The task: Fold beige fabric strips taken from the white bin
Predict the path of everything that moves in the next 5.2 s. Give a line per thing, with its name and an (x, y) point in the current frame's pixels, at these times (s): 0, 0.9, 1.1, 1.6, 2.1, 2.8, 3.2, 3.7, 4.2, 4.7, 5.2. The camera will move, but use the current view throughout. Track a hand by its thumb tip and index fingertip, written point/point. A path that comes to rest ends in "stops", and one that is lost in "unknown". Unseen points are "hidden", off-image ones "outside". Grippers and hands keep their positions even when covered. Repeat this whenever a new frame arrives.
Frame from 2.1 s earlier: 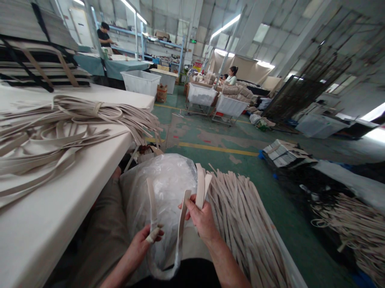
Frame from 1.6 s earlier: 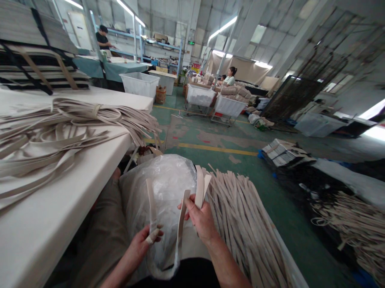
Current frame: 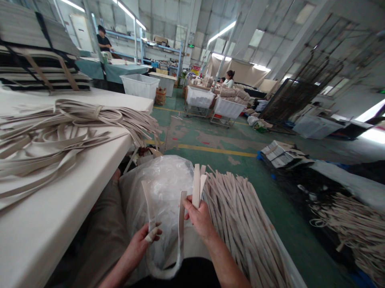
bunch of beige fabric strips: (197, 190) (206, 190) (207, 190) (207, 191) (207, 190) (208, 191) (213, 193) (209, 192) (201, 194) (195, 194) (195, 195)
long beige fabric strip: (168, 274) (171, 270) (171, 269) (172, 264) (171, 261) (171, 260) (174, 247) stops
right hand: (182, 199)/(182, 205) (192, 193)/(187, 199) (192, 193)/(186, 198) (192, 193)/(187, 195) (193, 192)/(187, 194) (193, 193)/(189, 194) (199, 191)/(194, 190) (194, 193)/(189, 192) (187, 196)/(182, 197) (181, 199)/(176, 202) (180, 200)/(176, 203)

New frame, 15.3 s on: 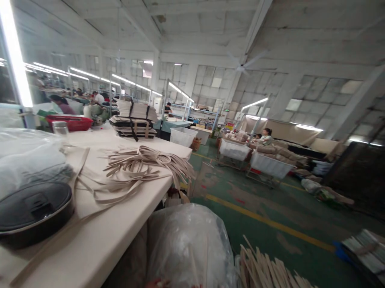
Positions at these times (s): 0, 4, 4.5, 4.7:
bunch of beige fabric strips: hidden (186, 244) (199, 215) (211, 213)
long beige fabric strip: hidden (175, 250) (201, 238) (215, 239)

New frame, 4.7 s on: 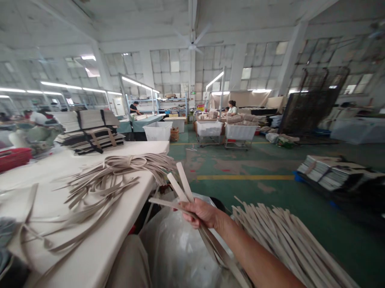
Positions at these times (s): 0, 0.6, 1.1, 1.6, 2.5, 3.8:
bunch of beige fabric strips: (188, 197) (251, 238) (251, 254) (217, 238) (205, 241) (181, 210)
long beige fabric strip: (196, 219) (247, 251) hidden hidden hidden hidden
clear plastic sleeve: hidden (196, 270) (195, 249) outside outside (192, 274)
right hand: (181, 204)/(175, 213) (246, 244)/(243, 255) (243, 261)/(237, 270) (211, 250)/(205, 258) (199, 250)/(197, 268) (180, 229)/(180, 231)

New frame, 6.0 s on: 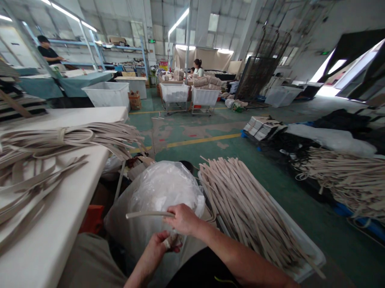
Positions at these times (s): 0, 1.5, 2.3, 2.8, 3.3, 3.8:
bunch of beige fabric strips: (153, 214) (169, 228) (168, 231) (168, 229) (183, 221) (173, 229)
left hand: (177, 235)/(180, 239) (149, 217)/(152, 217) (154, 220)/(159, 223) (157, 221)/(157, 221) (154, 217)/(157, 216) (153, 216)/(159, 216)
right hand: (163, 220)/(168, 223) (170, 245)/(173, 257) (168, 250)/(174, 262) (174, 243)/(178, 244) (181, 231)/(182, 242) (178, 234)/(180, 245)

